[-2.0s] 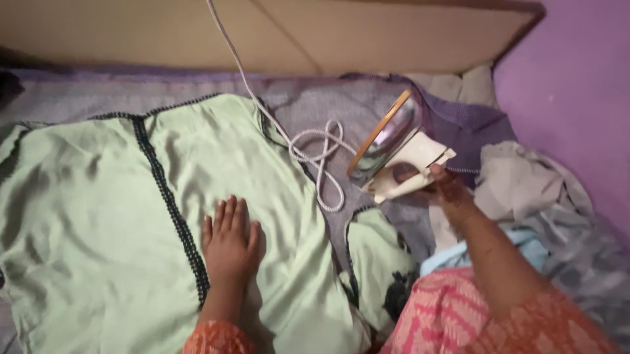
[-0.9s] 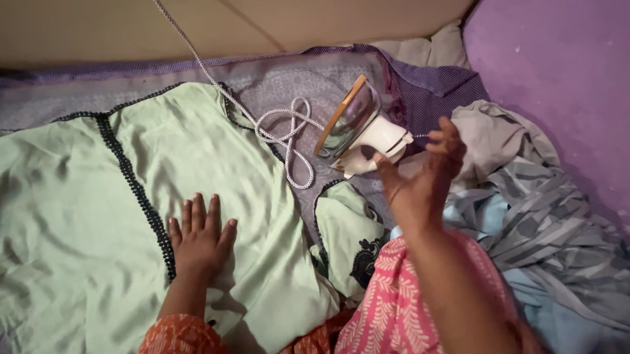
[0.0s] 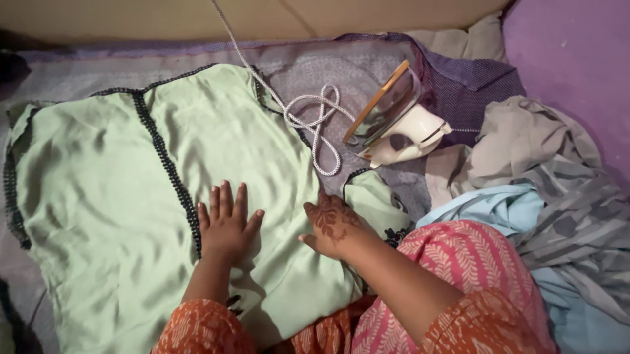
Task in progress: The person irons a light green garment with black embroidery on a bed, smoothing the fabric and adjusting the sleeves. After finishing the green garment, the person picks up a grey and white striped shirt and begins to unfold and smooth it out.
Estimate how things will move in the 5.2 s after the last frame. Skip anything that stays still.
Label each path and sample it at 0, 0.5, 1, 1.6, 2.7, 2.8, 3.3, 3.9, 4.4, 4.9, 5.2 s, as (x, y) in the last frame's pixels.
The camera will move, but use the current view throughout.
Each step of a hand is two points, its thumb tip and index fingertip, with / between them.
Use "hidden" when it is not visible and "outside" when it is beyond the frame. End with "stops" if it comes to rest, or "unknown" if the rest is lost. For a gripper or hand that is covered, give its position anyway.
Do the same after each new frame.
light green garment with black embroidery: (182, 206) (182, 206) (182, 206) (187, 217) (32, 281) (54, 287) (101, 276) stops
left hand: (260, 213)/(241, 183) (257, 256)/(241, 223) (253, 252)/(227, 221) (199, 247)/(191, 239) (98, 230)/(95, 224) (157, 225)/(155, 219) (268, 212)/(256, 182) (197, 162)/(181, 135) (186, 151)/(172, 126) (182, 158)/(166, 132) (184, 180)/(162, 155)
right hand: (301, 238)/(309, 205) (304, 252)/(308, 222) (294, 254)/(298, 220) (294, 226)/(294, 199) (255, 261)/(251, 238) (262, 257)/(261, 234) (280, 226)/(282, 189) (239, 195)/(239, 157) (232, 178)/(237, 140) (236, 178)/(238, 143) (240, 185)/(247, 151)

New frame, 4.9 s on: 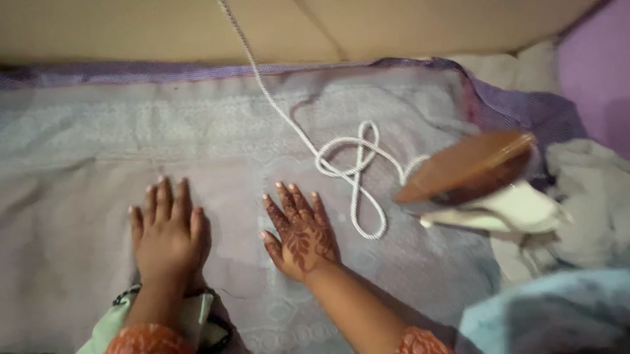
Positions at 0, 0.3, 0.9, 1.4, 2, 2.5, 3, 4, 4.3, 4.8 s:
grey and white striped shirt: (629, 293) (629, 293) (629, 293) (629, 293) (629, 293) (629, 293) (629, 293) (545, 327) (515, 320) (507, 304)
left hand: (197, 209)/(178, 176) (198, 236)/(172, 203) (202, 244)/(177, 213) (196, 249)/(171, 217) (276, 350)/(269, 328) outside outside outside outside outside
right hand: (262, 235)/(266, 192) (268, 246)/(277, 203) (274, 261)/(280, 217) (277, 298)/(284, 238) outside/(365, 333) outside outside outside outside/(504, 341) (494, 328)/(502, 312)

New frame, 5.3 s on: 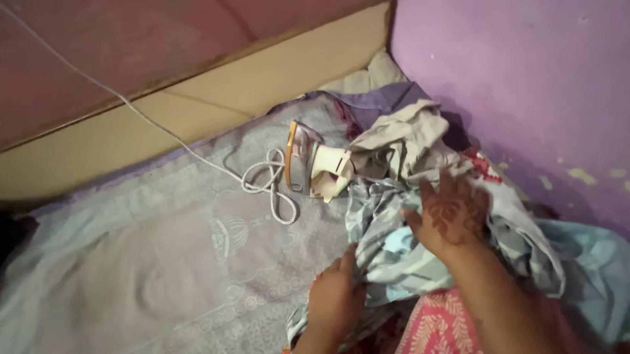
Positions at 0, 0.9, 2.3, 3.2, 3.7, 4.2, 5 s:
grey and white striped shirt: (423, 241) (373, 268) (210, 323) (204, 338) (204, 338) (220, 345) (250, 350)
light blue garment: (591, 265) (591, 265) (413, 230) (422, 195) (433, 198) stops
left hand: (360, 284)/(347, 247) (279, 339)/(272, 310) (126, 353)/(98, 328) (255, 326)/(247, 288) (233, 327)/(218, 291) outside/(208, 323) (206, 326)/(195, 300)
right hand: (399, 208)/(419, 183) (378, 285)/(396, 267) (401, 211)/(390, 196) (368, 225)/(367, 208) (247, 325)/(251, 284) (259, 345)/(259, 301) (327, 322)/(327, 301)

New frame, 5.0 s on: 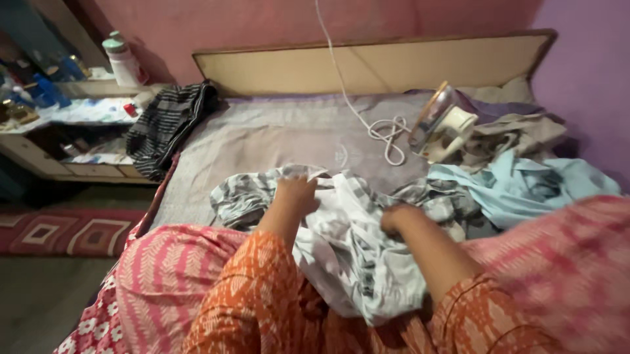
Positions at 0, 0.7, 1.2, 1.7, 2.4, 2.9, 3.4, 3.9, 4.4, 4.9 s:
grey and white striped shirt: (335, 226) (330, 227) (315, 224) (315, 211) (319, 214) (329, 220) (329, 220) (330, 224) (323, 232) (321, 217)
light blue garment: (522, 189) (522, 189) (522, 189) (522, 189) (522, 189) (522, 189) (528, 197) (485, 193) stops
left hand: (314, 202)/(311, 186) (294, 219)/(278, 191) (298, 220)/(278, 192) (302, 215)/(282, 188) (314, 226)/(318, 193) (314, 224)/(316, 189) (312, 225)/(316, 192) (301, 223)/(288, 227) (248, 251)/(246, 253) (294, 213)/(279, 202)
right hand: (393, 229)/(394, 222) (391, 184)/(386, 168) (354, 227)/(349, 196) (344, 217)/(339, 184) (348, 219)/(342, 184) (368, 207)/(366, 186) (445, 199)/(465, 187) (384, 223)/(376, 206) (382, 219)/(377, 209) (370, 207)/(368, 192)

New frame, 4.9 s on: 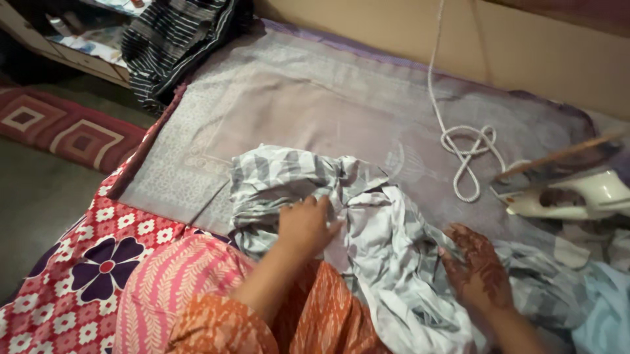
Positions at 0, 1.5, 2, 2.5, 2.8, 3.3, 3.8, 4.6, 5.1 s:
grey and white striped shirt: (369, 236) (316, 187) (250, 124) (237, 146) (240, 140) (245, 141) (252, 133) (253, 155) (245, 146)
left hand: (339, 227)/(322, 201) (254, 139)/(275, 105) (197, 116)/(224, 91) (315, 223)/(334, 197) (289, 217)/(300, 186) (272, 185)/(293, 162) (319, 218)/(327, 209) (351, 238)/(357, 219) (348, 252)/(367, 210)
right hand: (444, 255)/(448, 232) (450, 261)/(451, 235) (471, 264)/(484, 241) (457, 268)/(462, 245) (417, 273)/(427, 251) (435, 252)/(467, 234) (479, 255)/(516, 236) (461, 244)/(478, 222) (478, 252)/(486, 232)

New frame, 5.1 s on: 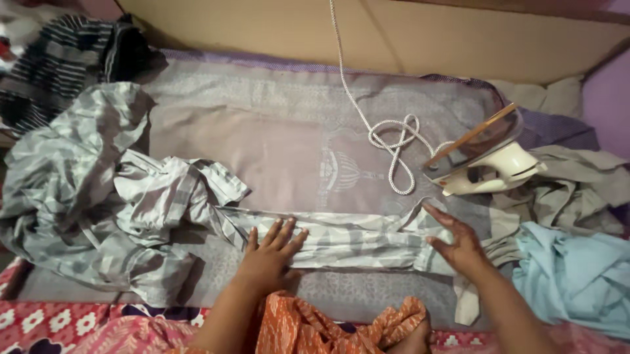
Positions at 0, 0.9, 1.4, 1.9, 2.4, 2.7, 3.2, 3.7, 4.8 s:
grey and white striped shirt: (153, 202) (187, 209) (162, 202) (191, 195) (178, 201) (173, 203) (176, 208) (165, 200) (183, 208)
left hand: (299, 277)/(307, 229) (251, 268)/(274, 236) (368, 283)/(375, 254) (419, 232)/(415, 215) (405, 254)/(411, 240) (407, 250)/(416, 236) (399, 260)/(410, 245) (414, 266)/(413, 262) (459, 324)/(456, 314)
right hand: (427, 238)/(429, 217) (421, 243)/(428, 231) (418, 260)/(424, 243) (420, 257)/(421, 243) (422, 270)/(418, 259) (420, 259)/(424, 249) (445, 272)/(433, 269) (424, 265)/(428, 256) (416, 254)/(422, 243)

